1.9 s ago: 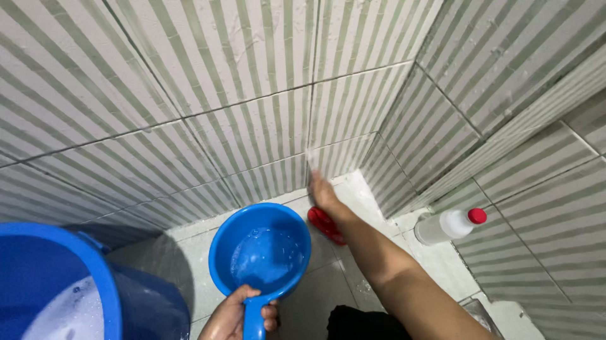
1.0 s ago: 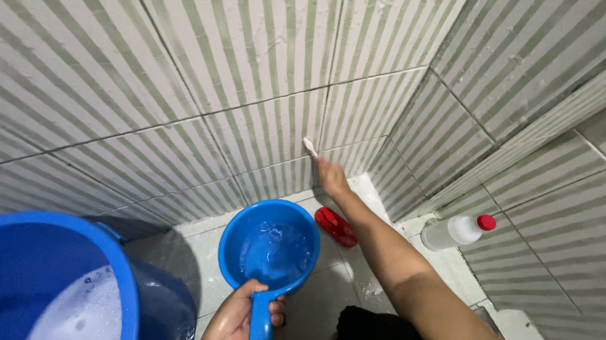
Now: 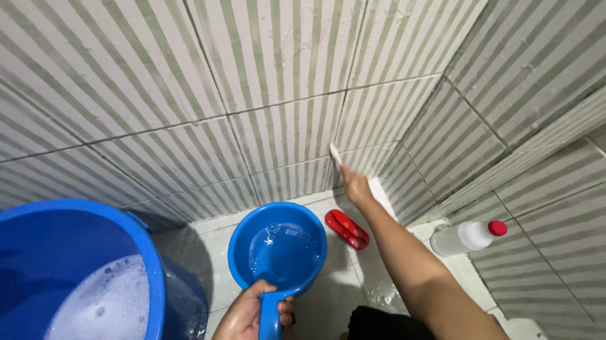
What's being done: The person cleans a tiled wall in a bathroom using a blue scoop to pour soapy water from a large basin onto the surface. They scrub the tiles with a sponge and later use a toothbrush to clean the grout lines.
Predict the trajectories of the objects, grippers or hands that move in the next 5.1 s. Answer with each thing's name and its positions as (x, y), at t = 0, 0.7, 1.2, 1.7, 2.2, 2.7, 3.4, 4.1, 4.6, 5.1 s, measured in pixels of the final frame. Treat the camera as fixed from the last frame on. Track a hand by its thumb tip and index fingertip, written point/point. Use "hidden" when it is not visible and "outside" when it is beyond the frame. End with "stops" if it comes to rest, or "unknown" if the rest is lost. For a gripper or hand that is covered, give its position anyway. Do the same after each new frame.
blue plastic water scoop: (277, 255) (279, 253) (278, 253) (286, 250) (308, 239) (307, 241) (309, 242) (297, 242) (295, 248) (300, 247)
white toothbrush: (338, 159) (337, 119) (450, 58) (426, 106) (446, 104) (497, 115) (456, 162) (416, 184) (415, 172) (465, 108)
left hand: (275, 285)/(288, 292) (278, 286)/(290, 292) (277, 286)/(289, 292) (285, 279)/(302, 280) (302, 267)/(319, 273) (303, 268)/(319, 272) (305, 267)/(318, 271) (294, 270)/(308, 275) (290, 277)/(302, 280) (295, 276)/(309, 282)
right hand: (343, 164)/(346, 182) (343, 130)/(342, 155) (431, 88)/(415, 104) (419, 130)/(408, 144) (440, 126)/(428, 141) (483, 143)/(466, 161) (450, 186)/(447, 195) (416, 198)/(414, 207) (414, 183)/(412, 194) (450, 136)/(437, 150)

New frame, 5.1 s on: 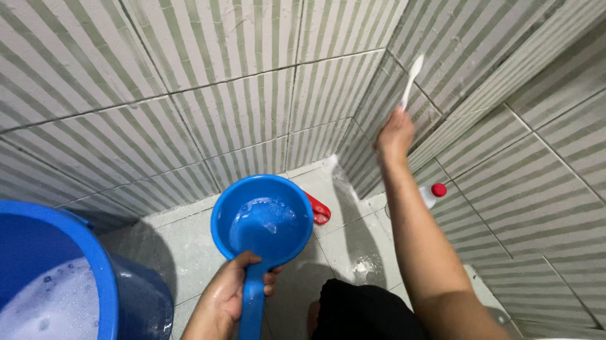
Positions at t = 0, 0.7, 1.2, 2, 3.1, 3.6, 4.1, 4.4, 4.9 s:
blue plastic water scoop: (261, 229) (259, 234) (237, 247) (227, 258) (215, 282) (224, 194) (205, 260) (205, 270) (197, 272)
white toothbrush: (410, 85) (389, 48) (364, 89) (332, 136) (258, 163) (287, 145) (250, 146) (217, 139) (215, 153)
left hand: (258, 258)/(273, 262) (257, 261)/(269, 263) (237, 276)/(253, 281) (227, 288)/(244, 290) (219, 305)/(235, 304) (227, 209)/(240, 209) (208, 283)/(223, 282) (208, 296)/(222, 293) (199, 296)/(215, 294)
right hand: (399, 113)/(388, 127) (380, 78)/(369, 89) (355, 107)/(346, 114) (323, 142)/(318, 152) (267, 168)/(282, 181) (294, 154)/(303, 169) (265, 150)/(267, 155) (232, 145)/(242, 148) (230, 158)/(246, 157)

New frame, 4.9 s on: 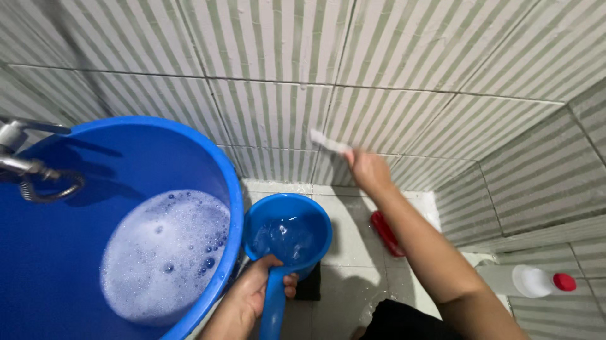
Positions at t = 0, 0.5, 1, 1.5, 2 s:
white toothbrush: (333, 145) (340, 173) (334, 158) (346, 160) (394, 165)
right hand: (345, 154)/(357, 158) (351, 177)/(357, 183) (346, 163)/(357, 172) (359, 164)/(367, 173) (403, 173)/(402, 175)

